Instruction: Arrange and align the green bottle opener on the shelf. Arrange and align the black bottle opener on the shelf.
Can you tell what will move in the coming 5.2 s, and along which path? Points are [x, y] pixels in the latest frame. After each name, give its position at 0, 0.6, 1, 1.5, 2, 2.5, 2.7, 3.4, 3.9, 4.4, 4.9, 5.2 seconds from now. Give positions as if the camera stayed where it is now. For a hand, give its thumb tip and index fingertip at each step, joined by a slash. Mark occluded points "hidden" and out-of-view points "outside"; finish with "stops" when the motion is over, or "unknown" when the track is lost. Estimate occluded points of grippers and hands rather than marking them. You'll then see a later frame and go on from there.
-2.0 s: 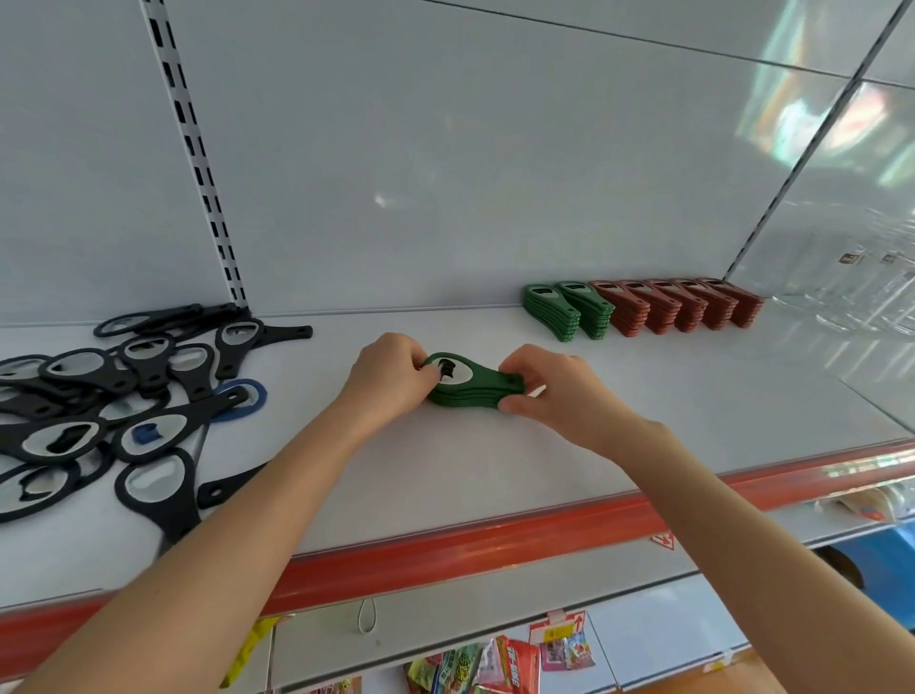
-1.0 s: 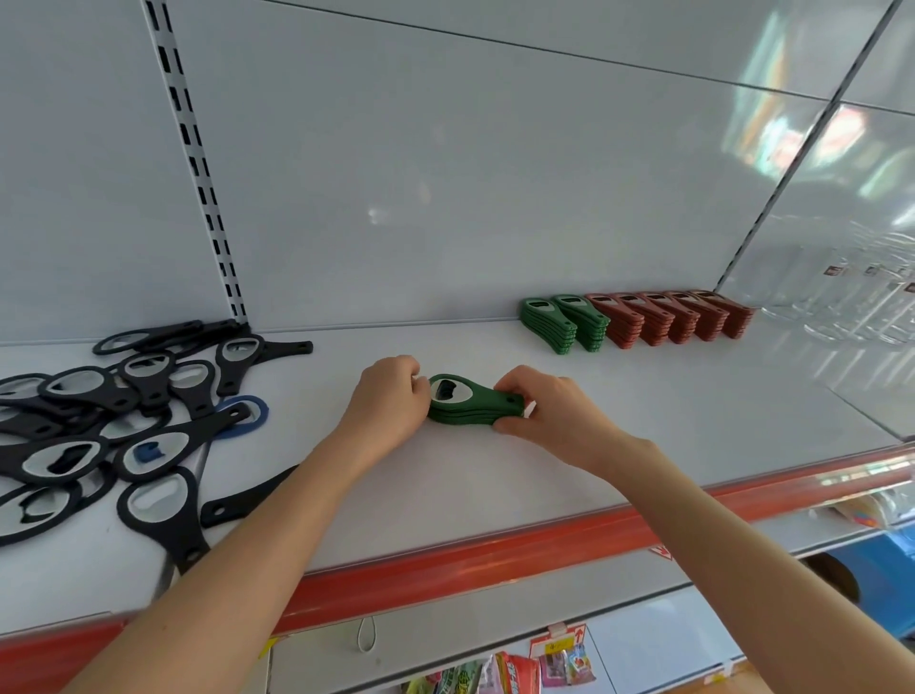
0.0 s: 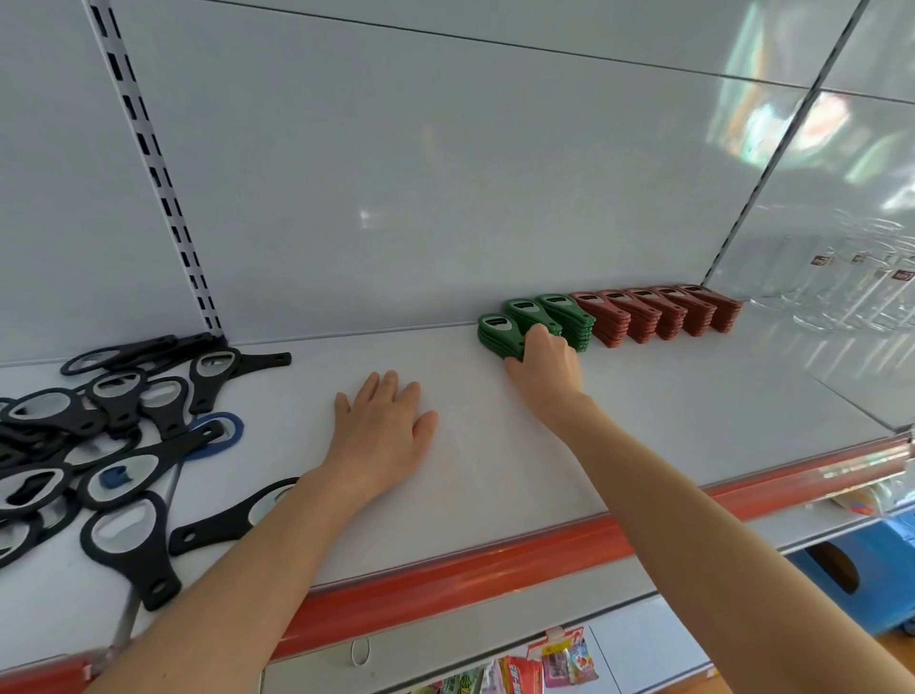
stack of black bottle openers: [236, 519] [236, 519] [236, 519] [236, 519] [236, 519] [236, 519] [236, 519] [236, 519] [147, 473] outside outside outside
left hand: [429, 406]/[414, 378] [429, 407]/[415, 376] [429, 406]/[415, 377] [430, 407]/[416, 377] [429, 407]/[415, 379] [429, 406]/[415, 377] [427, 405]/[412, 390] [150, 497]/[152, 452] [115, 471]/[127, 407] outside outside outside
right hand: [515, 358]/[528, 353] [510, 347]/[525, 341] [505, 333]/[517, 330] [511, 349]/[520, 332] [515, 332]/[528, 355] [514, 334]/[525, 352] [517, 328]/[528, 346] [270, 513]/[275, 461] [167, 438]/[129, 423] [130, 561]/[205, 522] [95, 462]/[108, 426] [180, 459]/[183, 441]

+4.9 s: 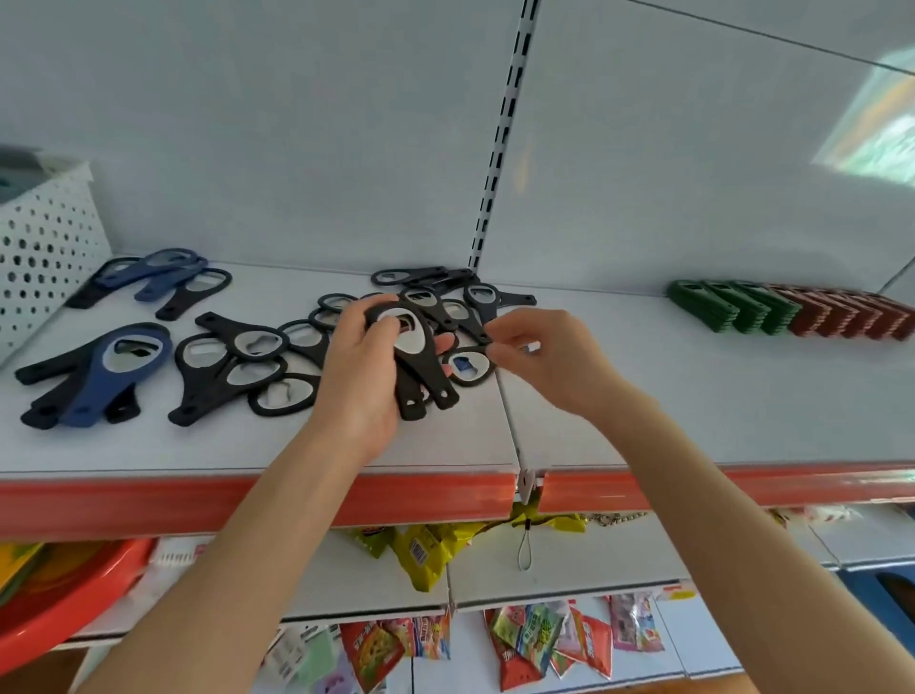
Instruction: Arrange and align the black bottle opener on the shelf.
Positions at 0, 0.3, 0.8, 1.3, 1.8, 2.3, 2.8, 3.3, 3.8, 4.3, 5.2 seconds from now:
stack of black bottle openers: [410, 358] [393, 341] [433, 298] [455, 306] [433, 313] [415, 315] [397, 316] [361, 328] [329, 334] [335, 334] [609, 365]
left hand: [397, 315]/[411, 292] [378, 284]/[395, 267] [408, 244]/[413, 224] [455, 240]/[445, 241] [447, 280]/[431, 245] [402, 283]/[401, 249] [398, 274]/[391, 261] [373, 293]/[358, 250] [349, 291]/[323, 256] [323, 227]/[323, 259] [603, 378]/[595, 344]
right hand: [486, 345]/[479, 323] [507, 359]/[495, 348] [483, 280]/[481, 296] [499, 299]/[490, 297] [522, 303]/[515, 309] [483, 333]/[480, 320] [430, 296]/[423, 302] [465, 306]/[461, 298] [412, 316]/[407, 308] [356, 317]/[354, 328] [640, 391]/[630, 346]

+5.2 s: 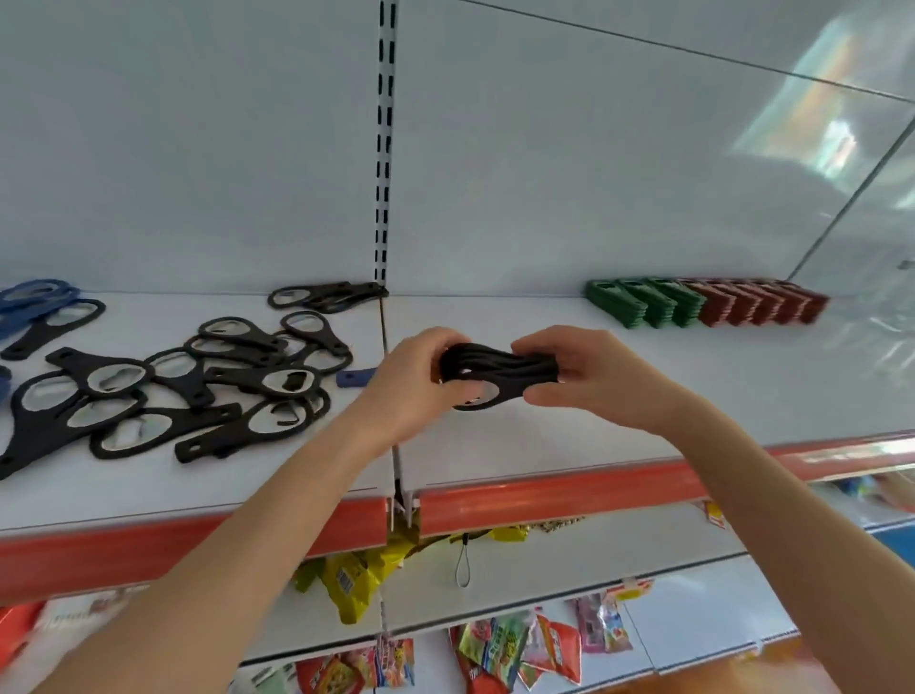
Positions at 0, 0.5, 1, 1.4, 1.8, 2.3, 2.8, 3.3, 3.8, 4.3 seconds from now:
stack of black bottle openers: [496, 372] [529, 382] [540, 380] [541, 373] [540, 354] [542, 357] [563, 347] [587, 316] [585, 294] [588, 293]
left hand: [487, 386]/[480, 352] [526, 377]/[486, 322] [513, 388]/[498, 324] [523, 364]/[510, 327] [515, 337]/[510, 356] [497, 342]/[490, 364] [516, 375]/[493, 381] [544, 371]/[510, 371] [548, 367]/[518, 349] [548, 367]/[516, 348]
right hand: [525, 397]/[508, 352] [556, 398]/[545, 343] [572, 389]/[556, 341] [577, 384]/[554, 358] [582, 335]/[552, 334] [568, 360]/[555, 342] [586, 362]/[581, 347] [607, 337]/[623, 331] [606, 315]/[618, 313] [592, 306]/[614, 313]

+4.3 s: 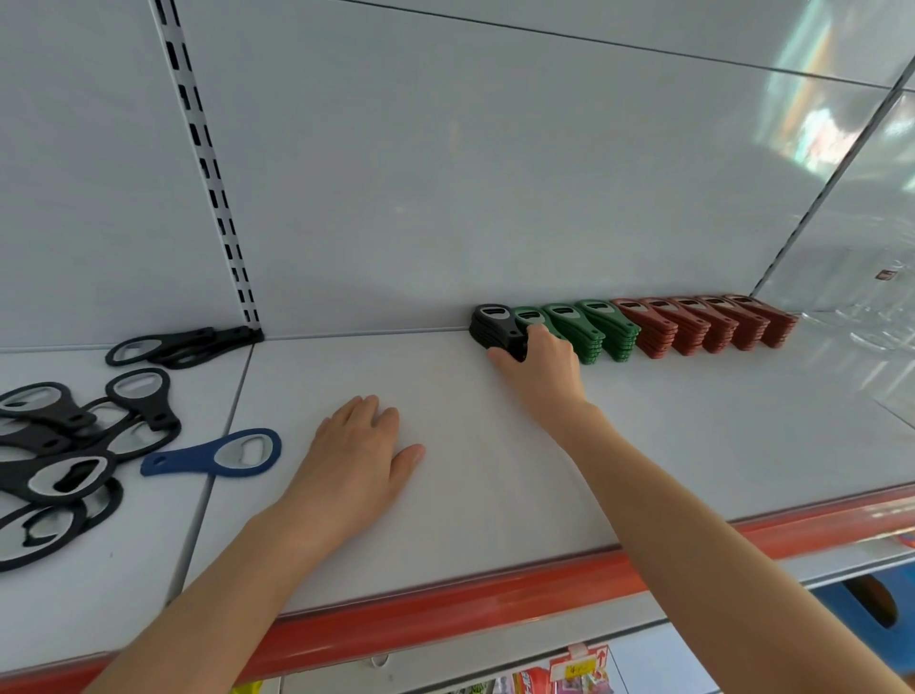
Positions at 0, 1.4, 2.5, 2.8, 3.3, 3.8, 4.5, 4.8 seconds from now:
left hand: [423, 432]/[399, 403] [369, 418]/[362, 382] outside outside outside outside outside outside
right hand: [499, 345]/[525, 353] [451, 367]/[453, 347] outside outside outside outside outside outside

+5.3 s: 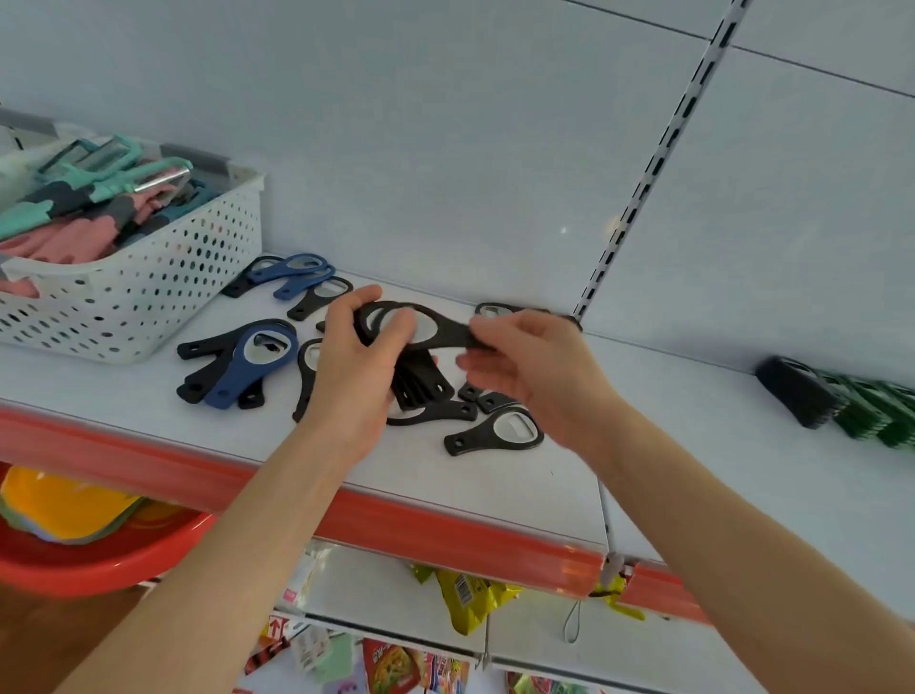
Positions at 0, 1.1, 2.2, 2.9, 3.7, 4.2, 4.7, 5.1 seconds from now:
stack of black bottle openers: [409, 361] [358, 360] [374, 385] [372, 399] [740, 405] [776, 481] [787, 483] [781, 475]
left hand: [408, 305]/[388, 282] [353, 312]/[333, 282] [390, 339]/[362, 302] [386, 349]/[360, 313] [755, 359]/[699, 331] [759, 468]/[741, 410] [768, 477]/[749, 408] [751, 467]/[737, 394]
right hand: [468, 319]/[469, 339] [445, 371]/[447, 383] [450, 393]/[473, 393] [541, 389]/[526, 389] [765, 427]/[741, 401] [786, 511]/[794, 426] [779, 507]/[790, 437] [796, 500]/[786, 442]

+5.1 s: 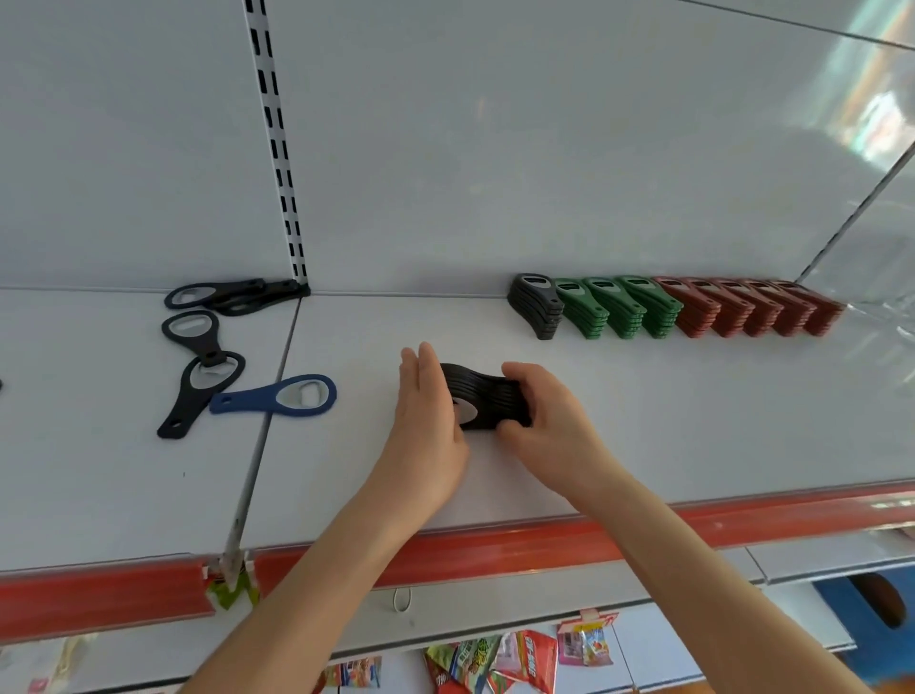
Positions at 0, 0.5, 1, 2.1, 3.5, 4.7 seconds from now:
stack of black bottle openers: [483, 398] [481, 402] [469, 379] [517, 354] [501, 306] [493, 300]
left hand: [444, 399]/[421, 326] [430, 411]/[434, 327] [433, 363]/[415, 383] [409, 405]/[402, 370] [430, 409]/[420, 357] [429, 410]/[420, 356]
right hand: [503, 419]/[499, 362] [503, 419]/[496, 365] [506, 363]/[487, 346] [537, 375]/[543, 358] [508, 336]/[526, 331] [520, 302]/[537, 324]

